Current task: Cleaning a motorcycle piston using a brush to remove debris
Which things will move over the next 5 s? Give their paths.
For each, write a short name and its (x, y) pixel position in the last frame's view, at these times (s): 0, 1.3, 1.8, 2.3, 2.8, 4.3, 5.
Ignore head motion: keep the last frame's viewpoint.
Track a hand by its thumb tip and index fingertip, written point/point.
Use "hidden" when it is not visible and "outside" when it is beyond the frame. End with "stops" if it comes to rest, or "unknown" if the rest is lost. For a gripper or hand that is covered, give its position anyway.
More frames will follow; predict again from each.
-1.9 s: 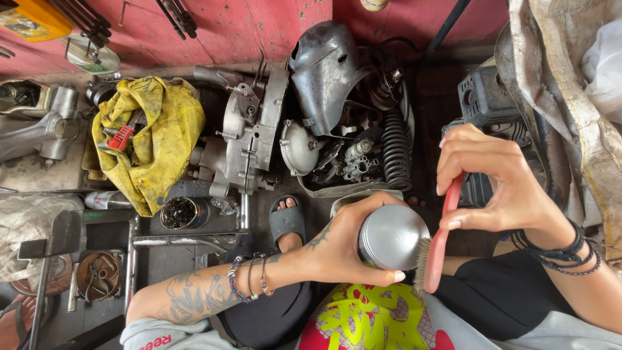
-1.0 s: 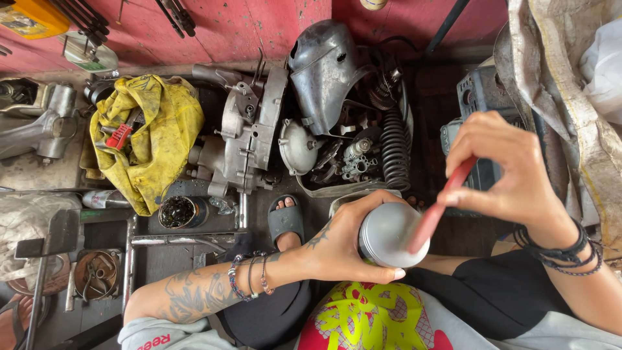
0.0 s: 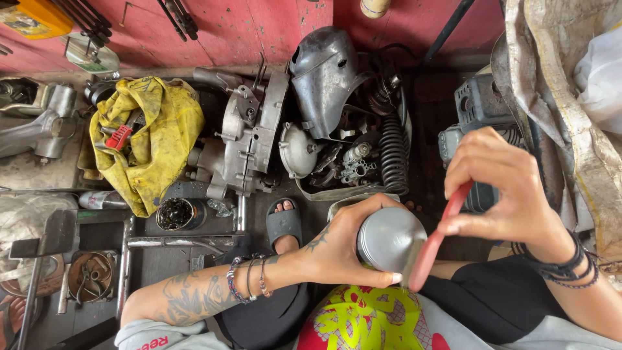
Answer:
red-handled wire brush: (443, 227) (440, 209) (445, 195) (446, 221) (445, 221) (454, 224) (459, 200)
right hand: (439, 229)/(453, 200) (425, 212)/(454, 191) (427, 204)/(456, 186) (436, 222)/(456, 199) (441, 227)/(457, 201) (449, 226)/(470, 209) (455, 202)/(469, 195)

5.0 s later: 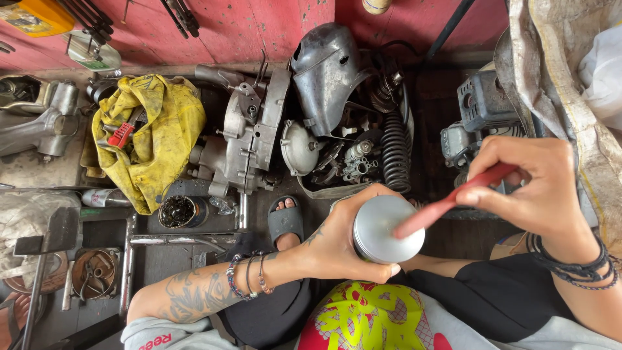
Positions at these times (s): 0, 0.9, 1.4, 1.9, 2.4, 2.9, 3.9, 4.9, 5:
silver motorcycle piston: (389, 229) (391, 233) (381, 217) (382, 207) (393, 205) stops
red-handled wire brush: (460, 196) (448, 213) (438, 194) (461, 169) (448, 169) (452, 150) (469, 190) (477, 211) (477, 204)
left hand: (395, 266)/(404, 210) (412, 255)/(405, 214) (393, 252)/(393, 192) (396, 243)/(396, 184) (407, 243)/(405, 179) (407, 240)/(411, 174) (404, 243)/(405, 188) stops
right hand: (456, 198)/(470, 192) (439, 218)/(460, 205) (462, 201)/(468, 179) (540, 134)/(507, 152) (511, 128)/(487, 147) (521, 134)/(493, 147) (547, 163)/(516, 175) (555, 183)/(515, 189) (553, 176)/(515, 186)

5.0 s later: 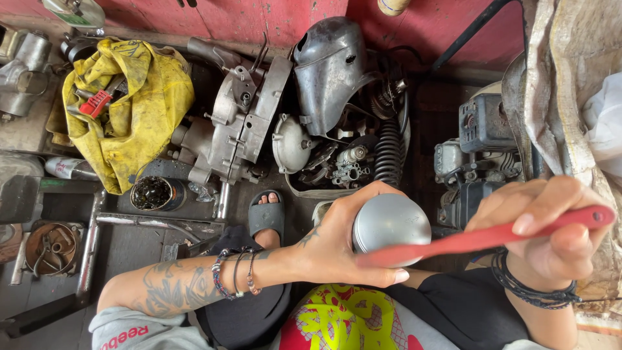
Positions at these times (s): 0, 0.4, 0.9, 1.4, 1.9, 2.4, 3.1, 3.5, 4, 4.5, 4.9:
red-handled wire brush: (481, 239) (477, 217) (479, 253) (483, 215) (483, 237) (478, 226) (484, 218) (485, 221) (492, 235) (489, 238) (491, 228)
right hand: (572, 225)/(524, 226) (563, 222)/(515, 219) (560, 246)/(515, 236) (559, 225)/(517, 219) (566, 228)/(522, 226) (562, 222)/(519, 221) (562, 208)/(526, 211) (562, 211)/(525, 216) (573, 218)/(533, 227) (572, 225)/(528, 226) (573, 218)/(530, 224)

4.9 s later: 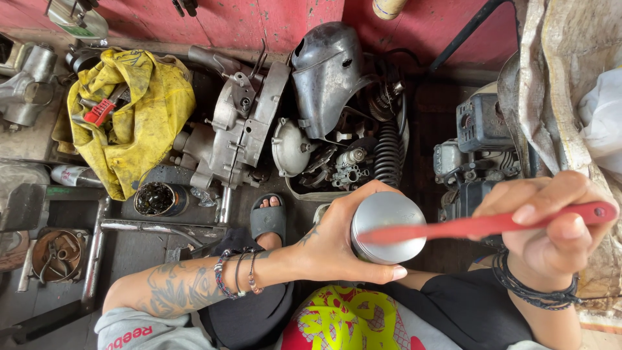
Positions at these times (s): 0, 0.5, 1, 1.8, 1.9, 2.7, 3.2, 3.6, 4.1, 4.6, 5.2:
red-handled wire brush: (485, 226) (494, 229) (506, 238) (516, 234) (501, 244) (507, 247) (492, 222) (490, 219) (506, 216) (513, 223) (497, 233)
right hand: (565, 214)/(523, 221) (573, 218)/(533, 226) (593, 217)/(547, 226) (606, 221)/(557, 224) (588, 231)/(540, 232) (597, 229)/(549, 231) (582, 214)/(533, 221) (577, 211)/(534, 218) (594, 205)/(548, 214) (602, 213)/(556, 217) (590, 226)/(541, 224)

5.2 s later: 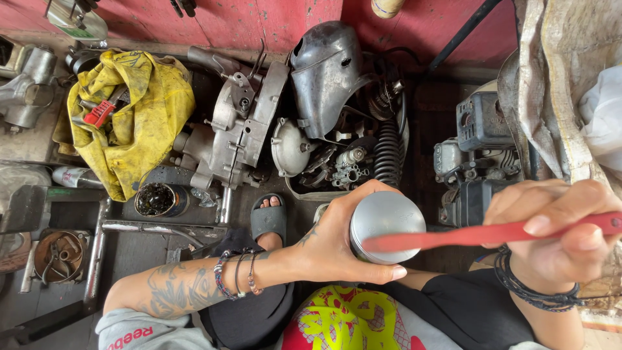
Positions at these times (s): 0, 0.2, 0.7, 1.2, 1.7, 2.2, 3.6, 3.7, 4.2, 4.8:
red-handled wire brush: (496, 233) (509, 220) (518, 235) (520, 230) (527, 241) (512, 250) (509, 220) (519, 239) (509, 223) (518, 233)
right hand: (588, 226)/(541, 224) (601, 218)/(552, 217) (615, 228)/(560, 226) (616, 235)/(559, 230) outside/(570, 235) (612, 261)/(555, 240) (601, 245)/(549, 227) (621, 251)/(559, 234) (603, 231)/(553, 220) (614, 244)/(554, 232)

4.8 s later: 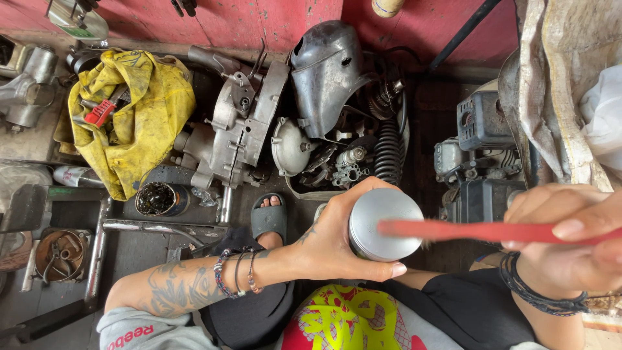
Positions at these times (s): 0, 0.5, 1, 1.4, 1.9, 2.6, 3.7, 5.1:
red-handled wire brush: (519, 232) (509, 242) (489, 224) (502, 240) (505, 238) (493, 224) (471, 198) (476, 221)
right hand: (615, 244)/(555, 231) (608, 250)/(547, 235) (585, 240)/(533, 226) (602, 262)/(541, 238) (550, 258)/(550, 244) (552, 209)/(540, 213) (512, 156)/(491, 168) (524, 207)/(498, 207)

